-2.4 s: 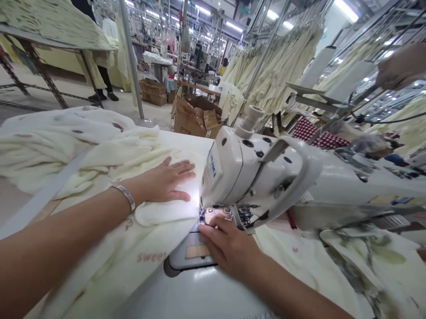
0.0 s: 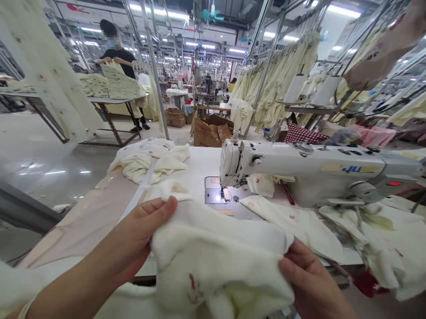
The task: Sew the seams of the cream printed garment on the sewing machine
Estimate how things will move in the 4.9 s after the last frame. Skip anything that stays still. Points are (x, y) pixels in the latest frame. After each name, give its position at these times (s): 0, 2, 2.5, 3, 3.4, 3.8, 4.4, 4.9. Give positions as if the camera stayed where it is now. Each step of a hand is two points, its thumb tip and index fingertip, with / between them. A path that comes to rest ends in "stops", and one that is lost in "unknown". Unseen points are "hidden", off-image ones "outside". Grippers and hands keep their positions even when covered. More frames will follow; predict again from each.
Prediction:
cream printed garment: (213, 261) (200, 230) (192, 231) (202, 225) (203, 231) (192, 223) (187, 200) (189, 194)
left hand: (183, 210)/(187, 214) (217, 195)/(216, 194) (224, 214)/(224, 199) (225, 207)/(226, 201) (230, 210)/(225, 208) (239, 257)/(233, 243) (225, 223)/(229, 210) (220, 209)/(224, 211)
right hand: (280, 260)/(264, 236) (245, 261)/(236, 260) unknown

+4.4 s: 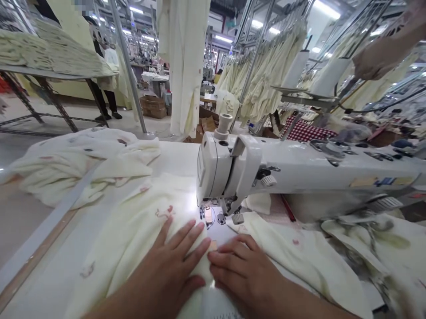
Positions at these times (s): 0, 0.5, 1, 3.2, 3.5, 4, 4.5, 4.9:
cream printed garment: (136, 239) (143, 224) (135, 219) (73, 311) (111, 296) outside (96, 307) (106, 310)
left hand: (202, 274)/(210, 247) (196, 247)/(202, 248) (193, 209)/(191, 216) unknown
right hand: (215, 276)/(211, 271) (214, 247)/(207, 246) (212, 229)/(205, 228) outside outside outside outside outside

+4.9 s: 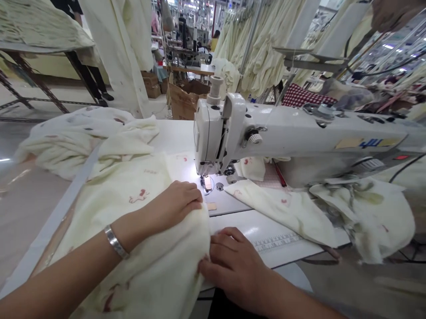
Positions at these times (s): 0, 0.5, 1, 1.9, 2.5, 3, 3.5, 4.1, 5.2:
cream printed garment: (133, 244) (131, 234) (131, 207) (139, 203) (139, 187) (124, 227) (113, 216) (130, 210) (121, 197)
left hand: (202, 202)/(198, 208) (200, 214)/(206, 215) (198, 201)/(205, 190) (198, 205)/(204, 206) (195, 177)/(194, 178) (179, 238)/(184, 219) (165, 226)/(175, 228) (199, 217)/(200, 225) (195, 199)/(200, 197)
right hand: (210, 262)/(203, 267) (211, 259)/(203, 263) (208, 222)/(204, 229) (210, 229)/(206, 231) (207, 199)/(203, 199) (145, 206)/(129, 196) (203, 245)/(212, 235) (217, 215)/(217, 209) unknown

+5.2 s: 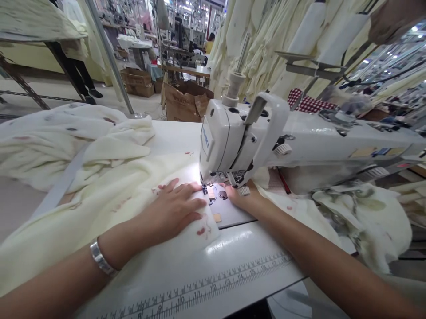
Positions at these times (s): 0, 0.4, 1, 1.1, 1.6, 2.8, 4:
cream printed garment: (110, 213) (120, 203) (143, 247) (148, 256) (158, 259) (158, 245) (166, 239)

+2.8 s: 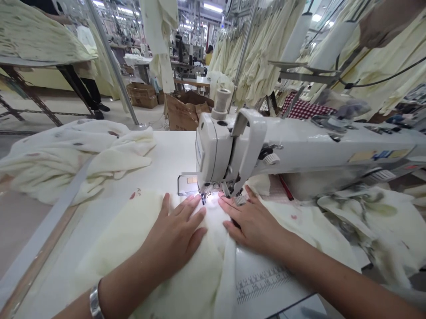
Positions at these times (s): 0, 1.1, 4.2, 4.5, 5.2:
cream printed garment: (156, 257) (164, 251) hidden (118, 312) (87, 279)
small cream fabric piece: (306, 228) (306, 228) (306, 228) (306, 228) (307, 218)
left hand: (201, 226)/(205, 213) (200, 210)/(198, 194) unknown
right hand: (225, 221)/(218, 205) (227, 192)/(220, 197) unknown

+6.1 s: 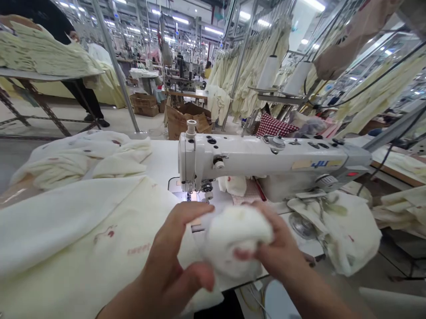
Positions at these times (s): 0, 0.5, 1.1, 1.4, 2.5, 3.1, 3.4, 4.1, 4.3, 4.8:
cream printed garment: (100, 253) (100, 253) (100, 253) (100, 253) (102, 227) (105, 224) (114, 222) (133, 228) (135, 228) (129, 229)
small cream fabric piece: (236, 241) (197, 238) (193, 236) (171, 296) (173, 262) (184, 269) (181, 271) (170, 263) (173, 262) (182, 276)
left hand: (217, 267)/(211, 216) (167, 222)/(165, 220) (163, 217)/(168, 218) (152, 233)/(154, 236) (179, 197)/(181, 202) (189, 225)/(190, 205) (194, 241)/(196, 229) (207, 283)/(215, 257) (203, 253)/(210, 238) (190, 238)/(186, 217)
right hand: (240, 239)/(238, 227) (266, 222)/(268, 206) (233, 214)/(231, 217) outside (196, 279)/(195, 278) (209, 270)/(207, 271) (212, 269)/(212, 267) (220, 273)/(220, 274) (219, 272)/(217, 270) (221, 265)/(215, 264)

